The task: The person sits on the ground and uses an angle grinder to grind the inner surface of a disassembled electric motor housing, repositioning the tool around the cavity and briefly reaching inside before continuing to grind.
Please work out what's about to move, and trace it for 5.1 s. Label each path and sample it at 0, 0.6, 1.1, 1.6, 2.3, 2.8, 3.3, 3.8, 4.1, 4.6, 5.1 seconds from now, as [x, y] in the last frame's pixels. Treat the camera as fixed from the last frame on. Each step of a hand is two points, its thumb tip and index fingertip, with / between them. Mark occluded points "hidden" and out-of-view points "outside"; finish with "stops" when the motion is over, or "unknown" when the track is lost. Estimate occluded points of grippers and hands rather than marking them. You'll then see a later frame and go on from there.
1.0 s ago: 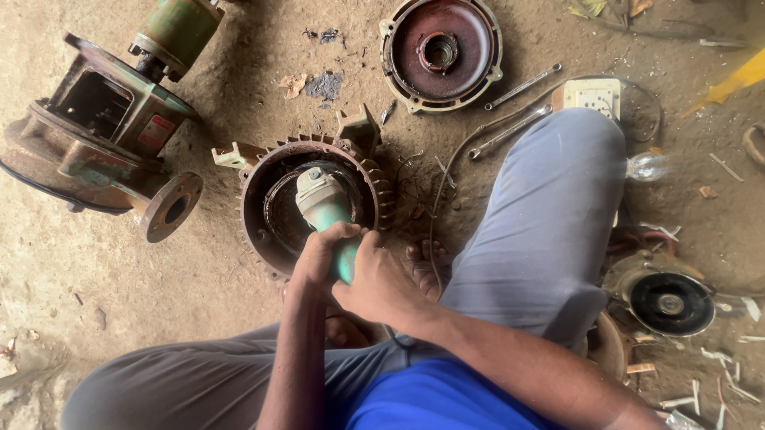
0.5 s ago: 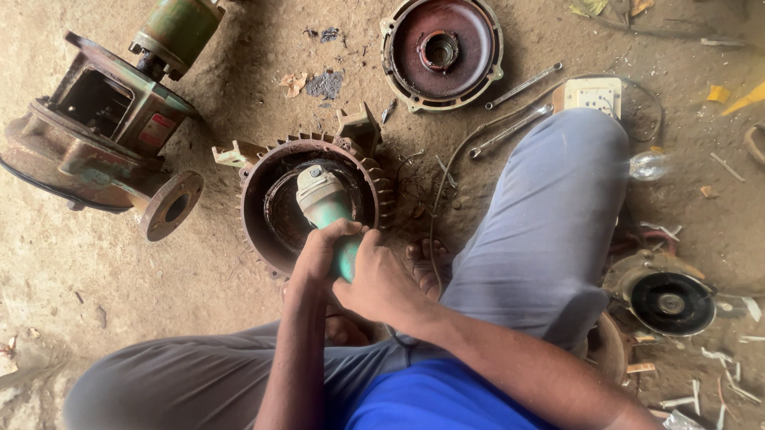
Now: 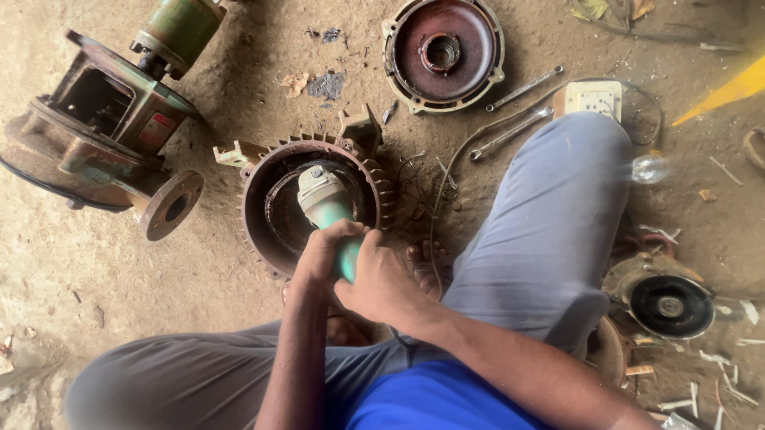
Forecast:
green angle grinder: [331, 216] [320, 231] [334, 222] [332, 217] [334, 213] stops
right hand: [345, 282]/[375, 240] [339, 298]/[367, 246] [346, 290]/[377, 251] [345, 281]/[375, 241] stops

